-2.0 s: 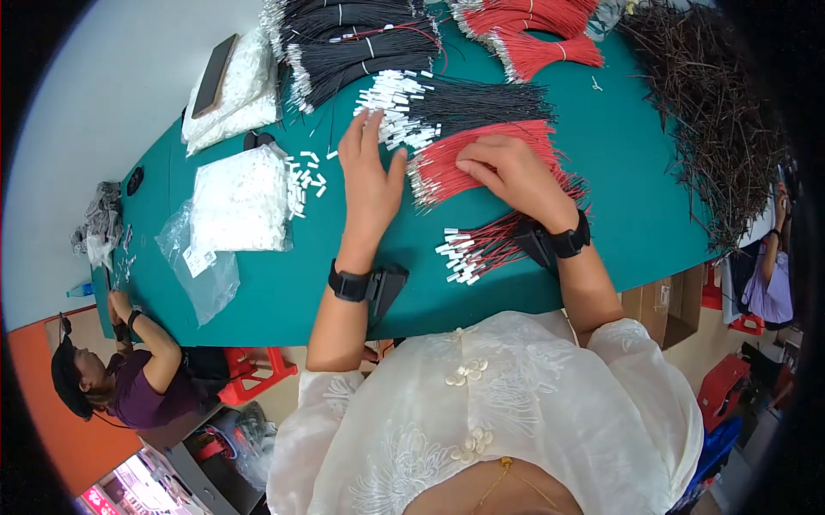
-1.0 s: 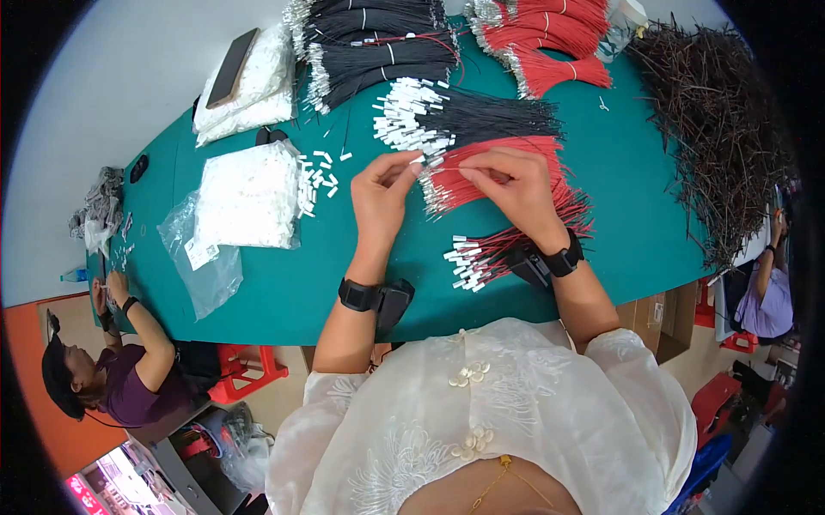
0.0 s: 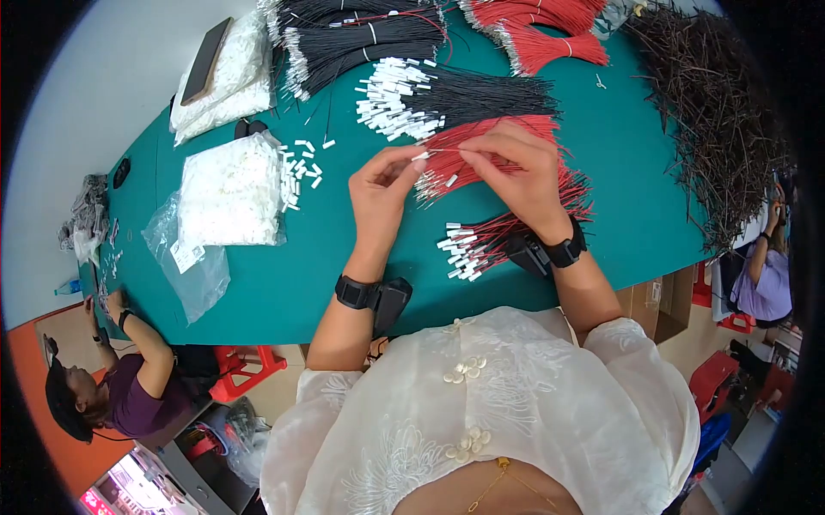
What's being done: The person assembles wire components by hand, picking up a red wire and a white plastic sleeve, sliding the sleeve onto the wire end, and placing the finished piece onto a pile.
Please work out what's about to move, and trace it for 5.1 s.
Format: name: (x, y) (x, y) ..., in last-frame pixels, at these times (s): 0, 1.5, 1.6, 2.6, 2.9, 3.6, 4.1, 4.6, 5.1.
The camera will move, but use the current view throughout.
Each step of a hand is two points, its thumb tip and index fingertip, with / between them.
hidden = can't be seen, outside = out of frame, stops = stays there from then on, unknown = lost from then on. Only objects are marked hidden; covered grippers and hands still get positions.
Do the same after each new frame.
white connector sleeve on black wire: (420, 156) (424, 163) (425, 163) (422, 163) (424, 162) (426, 161) (426, 161) (433, 165) (437, 168)
red wire: (454, 151) (449, 155) (449, 156) (443, 163) (443, 165) (448, 159) stops
left hand: (422, 161)/(421, 149) (428, 166)/(429, 154) (428, 166)/(429, 155) (423, 164)/(425, 156) (422, 167)/(424, 160) (425, 167)/(426, 152) (423, 167)/(421, 153) (429, 169)/(428, 158) (433, 173)/(432, 162)
right hand: (467, 156)/(466, 145) (459, 159)/(461, 152) (460, 159)/(463, 151) (454, 167)/(456, 158) (454, 172)/(454, 162) (462, 165)/(462, 156) stops

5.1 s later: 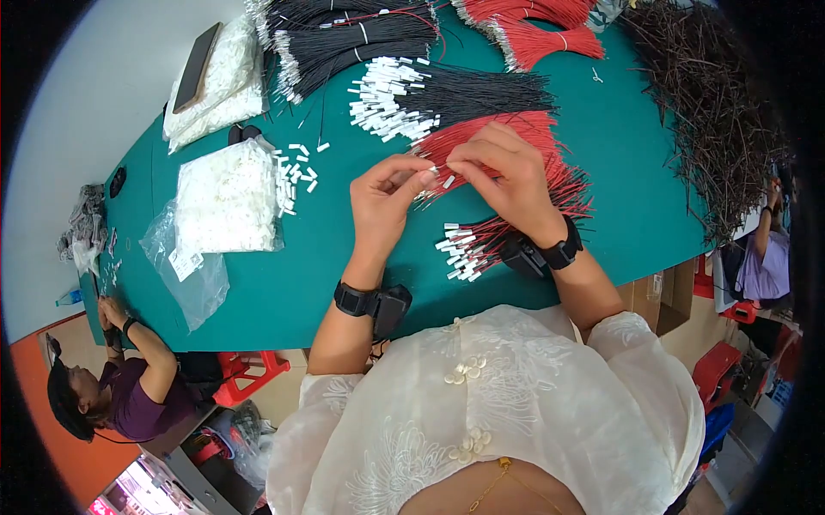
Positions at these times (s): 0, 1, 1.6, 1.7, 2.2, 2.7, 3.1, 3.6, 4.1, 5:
white connector sleeve on black wire: (432, 169) (452, 195) hidden hidden hidden hidden hidden hidden hidden hidden
red wire: (446, 165) (472, 192) hidden hidden hidden hidden hidden hidden hidden hidden
white connector sleeve on black wire: (449, 182) (449, 182) (430, 159) (426, 157) (418, 156) (428, 164) (434, 168) stops
left hand: (428, 174)/(427, 163) (448, 200)/(444, 193) (431, 167)/(426, 163) (420, 160)/(419, 158) (411, 158)/(416, 148) (423, 165)/(426, 156) (431, 170)/(433, 163) stops
right hand: (456, 168)/(455, 159) (490, 185)/(495, 176) (467, 167)/(469, 157) (461, 171)/(461, 160) (463, 172)/(464, 168) (460, 164)/(457, 153) (456, 167)/(454, 158) stops

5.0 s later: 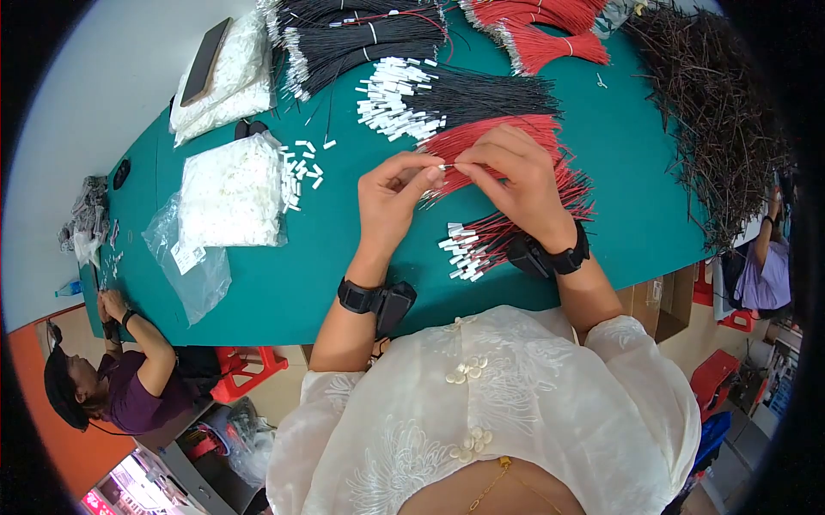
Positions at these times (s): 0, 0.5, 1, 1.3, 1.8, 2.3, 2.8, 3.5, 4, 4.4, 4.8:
white connector sleeve on black wire: (441, 167) (440, 171) (440, 170) (444, 172) (445, 171) (452, 196) (446, 200) stops
red wire: (452, 166) (450, 170) (448, 170) (449, 173) (453, 171) (494, 195) (494, 208) stops
white connector sleeve on black wire: hidden hidden hidden hidden hidden hidden (380, 135) (417, 152) (427, 158) (428, 157) (436, 163)
left hand: (435, 170)/(437, 161) (435, 173)/(435, 163) (434, 173)/(435, 165) (438, 174)/(438, 167) (436, 173)/(437, 165) (441, 187)/(441, 174) (388, 142)/(383, 126) (409, 154)/(416, 147) (418, 159)/(426, 154) (419, 160)/(427, 154) (430, 166)/(434, 159)
right hand: (464, 168)/(466, 159) (458, 175)/(461, 168) (457, 173)/(460, 166) (457, 174)/(459, 167) (460, 175)/(463, 166) (511, 193)/(514, 181) (461, 173)/(459, 158) (460, 158)/(462, 148) (466, 160)/(465, 150) stops

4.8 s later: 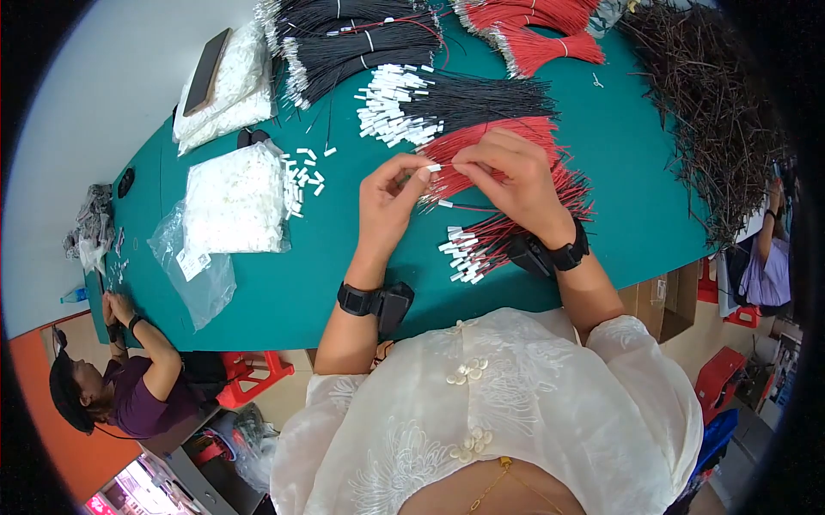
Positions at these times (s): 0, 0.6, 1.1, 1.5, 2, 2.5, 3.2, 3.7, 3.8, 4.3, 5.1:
red wire: (450, 165) (449, 171) (449, 171) (484, 150) hidden hidden hidden hidden hidden hidden hidden
white connector sleeve on black wire: hidden hidden hidden hidden hidden (380, 145) (401, 152) (396, 152) (402, 154) (424, 166) (428, 168)
left hand: (427, 171)/(431, 164) (434, 177)/(434, 172) (434, 177)/(437, 172) (425, 180)/(422, 173) (434, 186)/(432, 168) (384, 151)/(382, 131) (395, 156)/(392, 144) (390, 153)/(396, 146) (392, 153)/(403, 148) (413, 161)/(427, 159) (418, 164)/(431, 161)
right hand: (464, 167)/(461, 158) (461, 171)/(458, 164) (461, 170)/(459, 163) (485, 160)/(488, 146) (474, 159)/(469, 140) (467, 165)/(458, 149) (456, 170)/(455, 161) stops

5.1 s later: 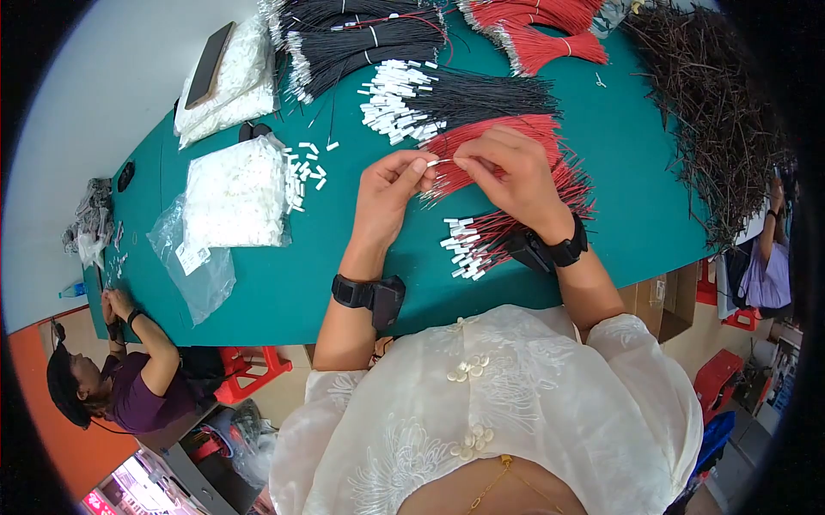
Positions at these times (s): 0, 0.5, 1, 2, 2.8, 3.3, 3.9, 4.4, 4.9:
white connector sleeve on black wire: hidden hidden hidden hidden hidden (398, 137) (408, 146) (421, 153) (419, 158)
left hand: (421, 159)/(434, 156) (429, 163)/(438, 159) (431, 166)/(438, 160) (418, 169)/(417, 162) (445, 181)/(443, 169) (399, 142)/(395, 133) (405, 152)/(407, 138) (414, 156)/(418, 146) (406, 150)/(418, 156)
right hand: (462, 160)/(463, 153) (459, 164)/(461, 158) (455, 166)/(456, 160) (443, 176)/(432, 158) (523, 185)/(524, 170) (452, 175)/(451, 165) (455, 159)/(454, 151) stops

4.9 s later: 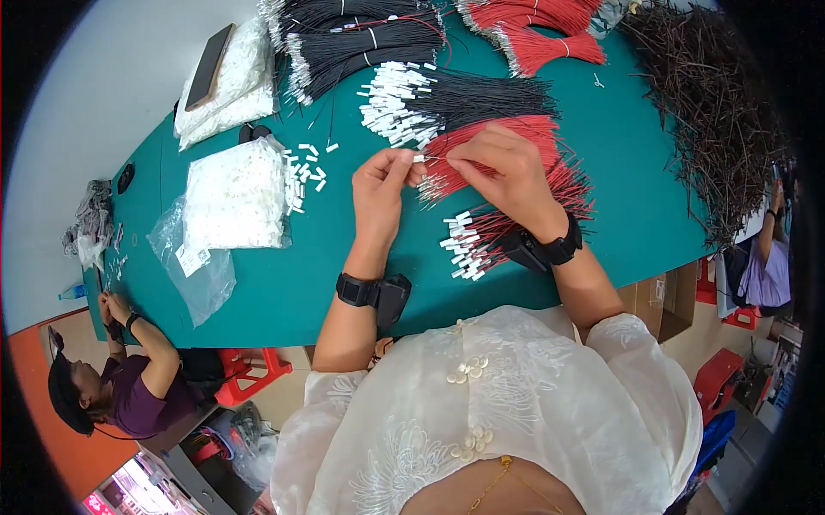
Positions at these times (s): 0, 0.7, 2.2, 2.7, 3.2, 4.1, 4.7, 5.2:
white connector sleeve on black wire: (419, 158) (424, 163) (427, 166) (427, 166) (427, 164) (460, 215) hidden hidden
red wire: (442, 157) (442, 160) (437, 165) (437, 166) (438, 164) (503, 199) hidden hidden
left hand: (406, 151)/(418, 157) (412, 155)/(422, 160) (419, 158)/(428, 162) (420, 157)/(428, 161) (418, 158)/(424, 162) (446, 185)/(439, 178) (418, 155)/(413, 144) (413, 156)/(413, 146)
right hand: (457, 162)/(457, 154) (455, 165)/(453, 156) (448, 168)/(447, 161) (447, 168)/(447, 163) (448, 166)/(446, 161) (518, 194)/(521, 185) (452, 163)/(453, 151) (452, 163)/(453, 155)

